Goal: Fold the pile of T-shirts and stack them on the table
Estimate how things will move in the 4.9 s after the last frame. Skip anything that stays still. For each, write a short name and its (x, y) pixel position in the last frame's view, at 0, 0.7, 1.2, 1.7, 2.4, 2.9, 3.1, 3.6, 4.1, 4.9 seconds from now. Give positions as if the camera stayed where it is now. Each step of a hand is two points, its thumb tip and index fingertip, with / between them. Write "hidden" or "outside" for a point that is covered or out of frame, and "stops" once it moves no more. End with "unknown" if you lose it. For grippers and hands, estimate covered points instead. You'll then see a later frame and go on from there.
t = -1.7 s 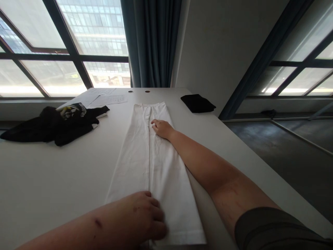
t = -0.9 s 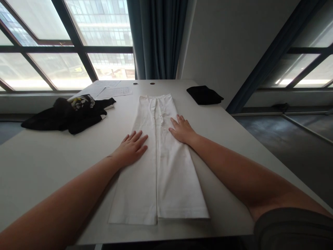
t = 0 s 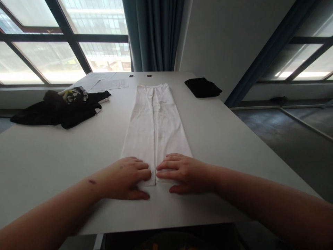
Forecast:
left hand: (149, 195)/(143, 183) (154, 183)/(147, 181) (130, 174)/(130, 173) unknown
right hand: (169, 191)/(157, 178) (162, 179)/(167, 182) (195, 175)/(180, 171) (194, 169)/(177, 165) (185, 139)/(183, 144) (183, 153)/(176, 135) (187, 168)/(171, 163) (189, 174)/(173, 175) (186, 136)/(186, 146) (184, 136)/(181, 125)

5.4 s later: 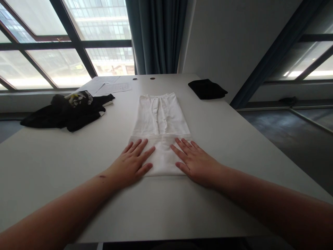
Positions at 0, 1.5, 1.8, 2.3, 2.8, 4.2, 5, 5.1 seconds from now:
white shirt: (161, 135) (161, 136) (160, 137) (161, 137) (162, 136) (163, 161) (164, 157) (164, 163)
left hand: (151, 163)/(154, 148) (142, 137)/(141, 138) (145, 139)/(147, 138) (143, 139)/(145, 137) (141, 137)/(144, 129) (144, 114)/(143, 109) (132, 116)/(127, 109) (132, 129)/(130, 123)
right hand: (175, 163)/(169, 147) (158, 136)/(154, 134) (164, 138)/(166, 136) (163, 135)/(167, 137) (169, 128)/(168, 119) (173, 111)/(173, 107) (187, 113)/(184, 105) (190, 124)/(186, 117)

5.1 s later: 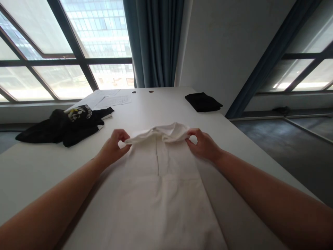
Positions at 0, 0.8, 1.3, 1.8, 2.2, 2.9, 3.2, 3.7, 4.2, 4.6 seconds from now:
white shirt: (162, 181) (163, 183) (162, 177) (161, 172) (160, 156) (164, 182) (165, 184) (164, 189) (164, 187) (164, 186)
left hand: (129, 143)/(128, 138) (158, 148)/(160, 138) (154, 141)/(154, 133) (152, 247)/(157, 220) (125, 188)/(138, 183) (117, 177)/(120, 180) (133, 156)/(130, 160) (127, 159)/(128, 161) (127, 164)/(129, 156) (153, 183)/(156, 162)
right hand: (188, 139)/(183, 131) (167, 147)/(168, 134) (169, 140)/(168, 131) (189, 241)/(191, 225) (196, 180)/(188, 183) (217, 178)/(217, 183) (192, 159)/(197, 161) (190, 154)/(189, 156) (189, 154)/(187, 152) (175, 170)/(171, 155)

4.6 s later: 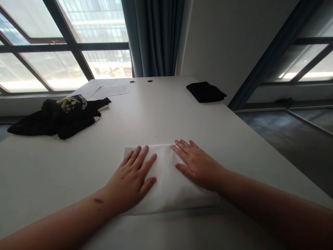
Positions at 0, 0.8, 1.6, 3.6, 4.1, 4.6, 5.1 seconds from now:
white shirt: (164, 179) (165, 178) (157, 194) (187, 35) (209, 86) (207, 87) (210, 88)
left hand: (153, 177)/(156, 155) (141, 159)/(140, 145) (154, 175)/(153, 171) (137, 151)/(140, 153) (136, 151)/(140, 150) (136, 151)/(140, 152) (136, 152)/(140, 153)
right hand: (176, 163)/(171, 148) (181, 153)/(179, 144) (180, 166)/(173, 157) (212, 13)/outside (211, 94)/(215, 84) (210, 92)/(214, 86) (204, 95)/(204, 92)

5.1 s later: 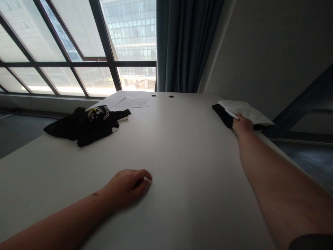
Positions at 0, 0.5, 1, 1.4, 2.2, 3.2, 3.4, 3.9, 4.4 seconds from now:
black T-shirt with yellow and white print: (96, 117) (96, 117) (96, 117) (96, 117) (95, 117) (111, 127) (113, 126) (107, 126) (137, 130)
plain black T-shirt: (70, 128) (70, 128) (70, 128) (70, 128) (64, 128) (76, 143) (82, 141) (76, 137) (94, 145)
left hand: (146, 182)/(150, 181) (145, 181)/(150, 182) (146, 182)/(150, 182) (145, 176)/(148, 178) (108, 133)/(98, 125) (157, 157)/(161, 155) (134, 134)/(136, 123) (109, 129)/(105, 125) (135, 130)/(136, 124)
right hand: (234, 119)/(235, 116) (234, 125)/(230, 118) (235, 131)/(230, 120) (227, 126)/(225, 117) (215, 150)/(208, 144) (211, 156)/(206, 150) stops

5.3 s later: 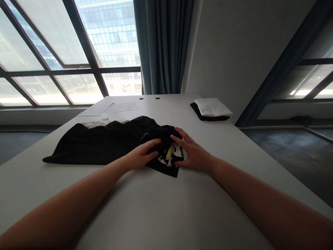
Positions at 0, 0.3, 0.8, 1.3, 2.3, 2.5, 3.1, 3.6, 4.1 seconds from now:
black T-shirt with yellow and white print: (168, 147) (167, 144) (188, 135) (190, 136) (169, 161) (169, 162) (177, 160) (178, 156) (178, 156)
plain black T-shirt: (101, 144) (102, 144) (93, 144) (84, 141) (77, 139) stops
left hand: (157, 152)/(161, 145) (157, 159)/(153, 146) (131, 136)/(137, 128) (101, 127)/(99, 123) (114, 133)/(111, 128) (114, 133)/(110, 128) (139, 149)/(141, 146) (134, 143)/(136, 136) (147, 153)/(154, 149)
right hand: (176, 162)/(170, 136) (183, 150)/(178, 145) (203, 136)/(193, 128) (194, 147)/(182, 142) (171, 167)/(162, 161) (171, 159)/(166, 153) (190, 134)/(189, 137) (193, 136)/(190, 133) (197, 130)/(195, 131)

